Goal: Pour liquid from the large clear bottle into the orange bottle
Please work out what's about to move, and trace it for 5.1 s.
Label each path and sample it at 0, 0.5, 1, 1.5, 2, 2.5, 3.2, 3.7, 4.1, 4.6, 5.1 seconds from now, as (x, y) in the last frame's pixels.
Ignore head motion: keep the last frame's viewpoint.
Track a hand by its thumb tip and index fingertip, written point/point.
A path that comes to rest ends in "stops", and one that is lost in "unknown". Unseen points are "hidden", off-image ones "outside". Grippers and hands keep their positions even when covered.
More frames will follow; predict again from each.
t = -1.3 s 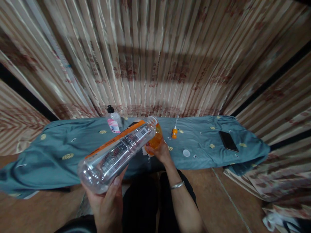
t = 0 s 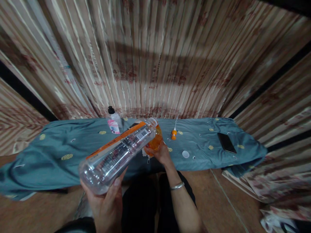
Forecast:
left hand: (123, 170)/(90, 155) (125, 170)/(95, 155) (125, 170)/(90, 155) (125, 169)/(95, 154) (125, 168)/(94, 152) (124, 169)/(96, 155) (121, 169)/(102, 157) (119, 169)/(100, 157) (121, 168)/(103, 158) (120, 169)/(97, 155) (121, 168)/(101, 158)

